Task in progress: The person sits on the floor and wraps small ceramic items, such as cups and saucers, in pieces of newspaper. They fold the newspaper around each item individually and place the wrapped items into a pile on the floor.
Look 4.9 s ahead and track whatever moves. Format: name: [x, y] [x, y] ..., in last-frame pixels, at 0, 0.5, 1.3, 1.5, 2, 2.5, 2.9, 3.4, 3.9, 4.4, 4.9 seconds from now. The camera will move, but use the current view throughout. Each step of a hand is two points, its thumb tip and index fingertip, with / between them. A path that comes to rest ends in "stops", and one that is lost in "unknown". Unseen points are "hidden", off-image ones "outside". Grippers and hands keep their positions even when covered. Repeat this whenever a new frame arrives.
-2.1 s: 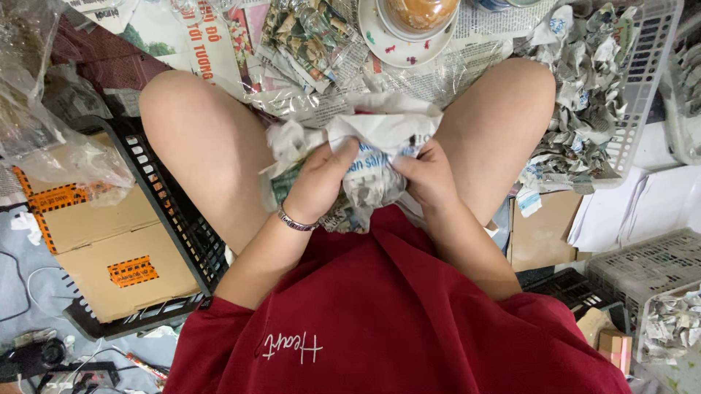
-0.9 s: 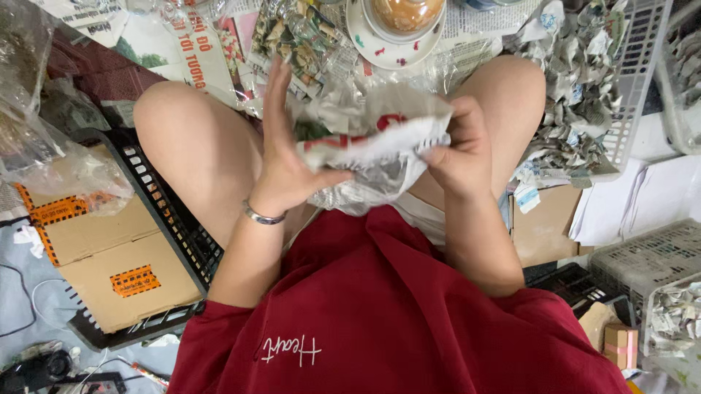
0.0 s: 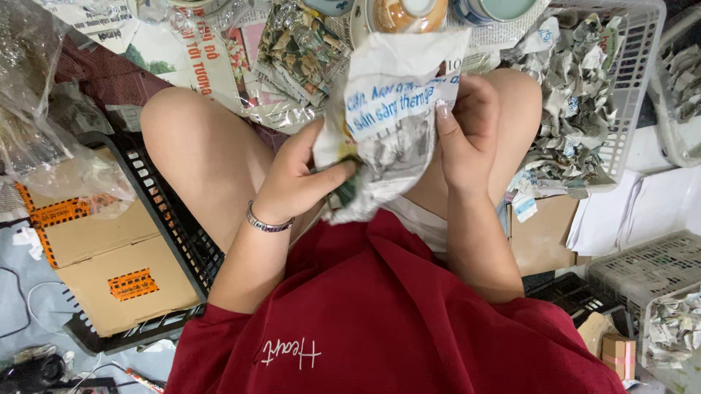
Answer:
newspaper sheet with red and blue headlines: [389, 126] [359, 82] [384, 89] [365, 88] [348, 113] [392, 133] [387, 131] [380, 137] [370, 151] [365, 151] [369, 156]
left hand: [350, 167]/[348, 133] [377, 167]/[373, 113] [367, 163]/[372, 122] [351, 152]/[342, 116] [373, 165]/[365, 131] [350, 181]/[341, 127] [352, 185]/[349, 148] [333, 161]/[330, 111] [365, 117]/[355, 102] [338, 95]/[332, 73] [336, 86]/[335, 79]
right hand: [437, 110]/[462, 78] [406, 142]/[402, 107] [406, 125]/[402, 110] [408, 123]/[396, 123] [380, 140]/[397, 103] [428, 111]/[432, 88] [425, 106]/[435, 84] [414, 115]/[421, 90] [412, 121]/[426, 87] [439, 96]/[439, 81] [429, 93]/[438, 71]

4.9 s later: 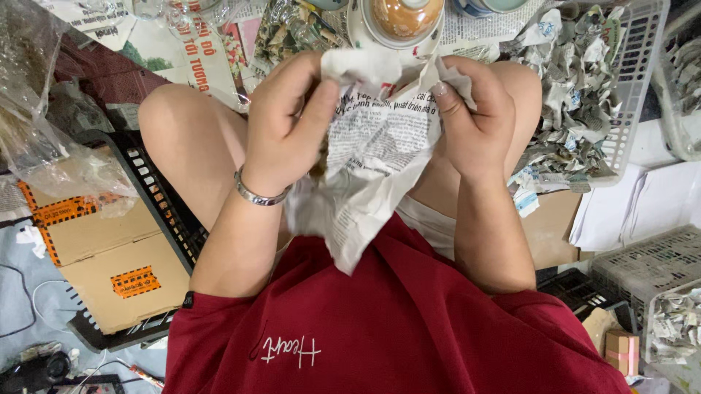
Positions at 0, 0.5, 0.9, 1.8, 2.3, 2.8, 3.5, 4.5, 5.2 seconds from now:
newspaper sheet with red and blue headlines: [372, 151] [373, 190] [373, 193] [360, 226] [301, 144] [291, 150] [294, 139] [353, 170] [373, 142]
left hand: [338, 79]/[337, 72] [386, 119]/[380, 101] [386, 129]/[375, 116] [304, 112]/[317, 119] [297, 76]/[320, 85] [307, 59]/[336, 66] [285, 91]/[325, 94] [358, 157]/[362, 147] [322, 148]/[316, 133]
right hand: [434, 86]/[443, 63] [403, 116]/[413, 92] [413, 100]/[425, 99] [452, 105]/[405, 65] [367, 154]/[354, 127] [346, 162]/[354, 128] [352, 141]/[361, 113] [364, 181]/[368, 119] [416, 106]/[383, 99]

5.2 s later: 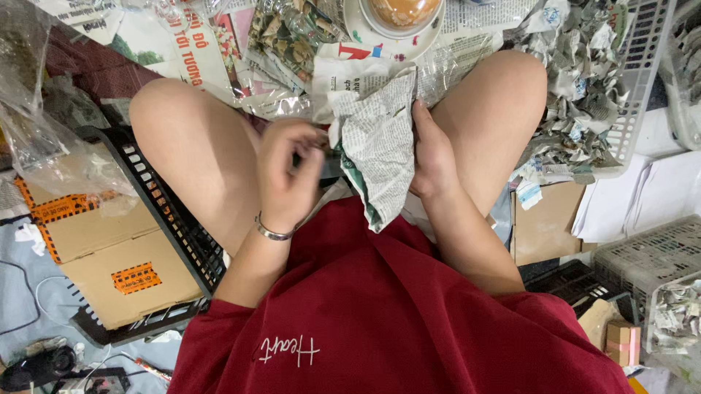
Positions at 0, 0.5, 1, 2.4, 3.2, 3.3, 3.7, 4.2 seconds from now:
newspaper sheet with red and blue headlines: [372, 140] [368, 120] [356, 122] [348, 144] [335, 145] [335, 140] [349, 133] [356, 161]
left hand: [320, 148]/[314, 133] [366, 182]/[367, 166] [395, 177]/[397, 135] [328, 155]/[331, 139] [303, 149]/[310, 125] [306, 146]/[310, 126] [307, 145]/[275, 113] [340, 163]/[335, 147]
right hand: [415, 103]/[382, 96] [416, 109]/[384, 108] [414, 130]/[387, 122] [361, 153]/[374, 109] [369, 157]/[355, 135] [368, 154]/[359, 131] [385, 141]/[387, 114] [384, 159]/[373, 140]

